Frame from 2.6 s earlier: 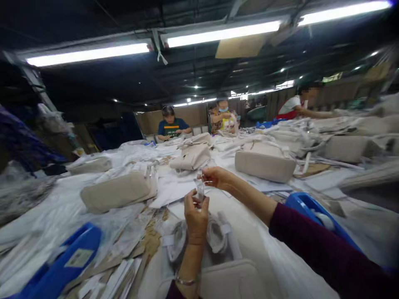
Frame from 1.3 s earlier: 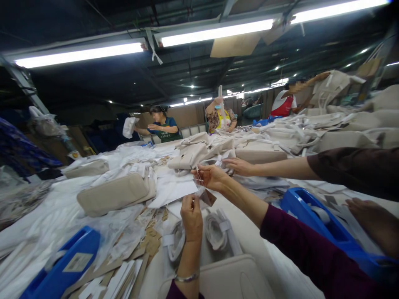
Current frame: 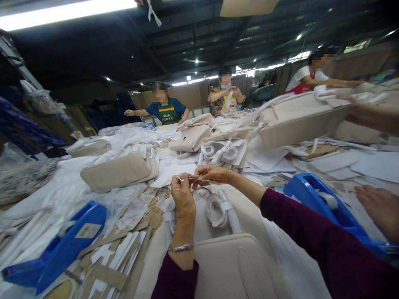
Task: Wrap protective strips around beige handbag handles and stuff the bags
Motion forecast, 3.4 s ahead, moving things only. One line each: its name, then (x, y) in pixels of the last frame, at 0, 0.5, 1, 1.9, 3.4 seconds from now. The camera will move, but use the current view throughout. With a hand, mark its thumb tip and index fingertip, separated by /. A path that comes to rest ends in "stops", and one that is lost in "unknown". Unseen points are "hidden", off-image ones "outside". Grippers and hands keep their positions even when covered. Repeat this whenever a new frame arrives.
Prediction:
small brown tag on a cord: (195, 179) (194, 175) (210, 170) (207, 188) (201, 184)
left hand: (187, 174)/(186, 177) (190, 174)/(187, 177) (199, 178)/(198, 177) (205, 194)/(207, 191) (194, 183)/(188, 179)
right hand: (199, 180)/(198, 180) (201, 181)/(196, 176) (213, 162)/(217, 164) (211, 191)/(209, 191) (205, 185)/(208, 183)

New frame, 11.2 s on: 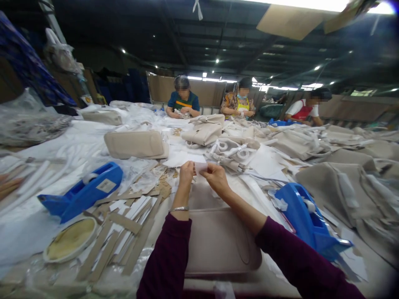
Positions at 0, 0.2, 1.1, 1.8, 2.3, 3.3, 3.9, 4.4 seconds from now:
long white protective strip: (200, 169) (201, 190) (208, 224) (210, 250) (220, 279) (214, 268) (211, 246) (211, 244)
left hand: (192, 162)/(199, 165) (204, 177)/(204, 181) (208, 185)/(209, 186) (206, 246)/(219, 232) (209, 251)/(218, 235) (206, 258)/(216, 243) (199, 261)/(206, 243) (206, 269)/(207, 239)
right hand: (200, 172)/(200, 174) (204, 192)/(200, 198) (213, 259)/(208, 258) (223, 291)/(211, 277) outside (222, 290)/outside (210, 231)/(206, 227) (212, 221)/(209, 225)

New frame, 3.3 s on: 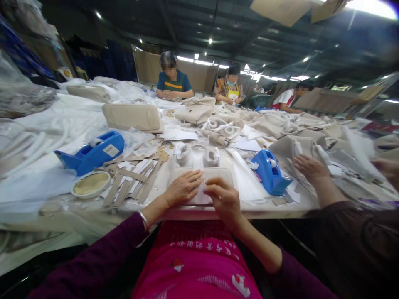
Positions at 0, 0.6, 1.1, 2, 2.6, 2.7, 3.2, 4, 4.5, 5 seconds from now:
long white protective strip: (203, 189) (202, 181) (201, 183) (202, 178) stops
piece of clear tape: hidden hidden hidden hidden hidden (297, 166) (297, 191) (196, 171) (195, 174) (197, 170)
right hand: (208, 191)/(204, 195) (201, 172)/(198, 171) (202, 170)/(200, 172) (258, 150)/(254, 148) (292, 168)/(292, 165) (298, 172)/(299, 170) (303, 199)/(299, 201) (196, 166)/(198, 169) (195, 169)/(193, 170) (196, 165)/(194, 167)

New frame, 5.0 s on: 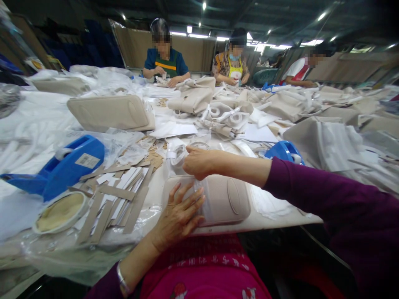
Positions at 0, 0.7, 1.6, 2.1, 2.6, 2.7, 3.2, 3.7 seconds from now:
piece of clear tape: hidden hidden hidden (322, 166) (338, 183) (334, 184) (205, 186) (200, 187)
right hand: (196, 174)/(193, 176) (197, 171)/(193, 169) (337, 158)/(326, 157) (325, 171)/(323, 165) (330, 196)/(328, 199) (328, 201)/(328, 204) (213, 184)/(213, 190) (197, 181)/(197, 181)

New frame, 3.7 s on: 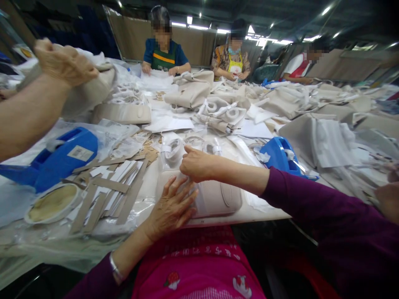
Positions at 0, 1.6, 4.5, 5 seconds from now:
beige handbag with coiled handles: (202, 189) (207, 181) (189, 158) (199, 163)
long white protective strip: (198, 193) (195, 184) (182, 159) (188, 165)
white foam pad: hidden hidden (288, 107) (264, 112)
left hand: (192, 209)/(200, 194) (164, 177)/(160, 153) (224, 178)/(219, 177) unknown
right hand: (189, 175)/(191, 175) (227, 186)/(231, 172) (264, 123)/(260, 124) (260, 113)/(256, 112)

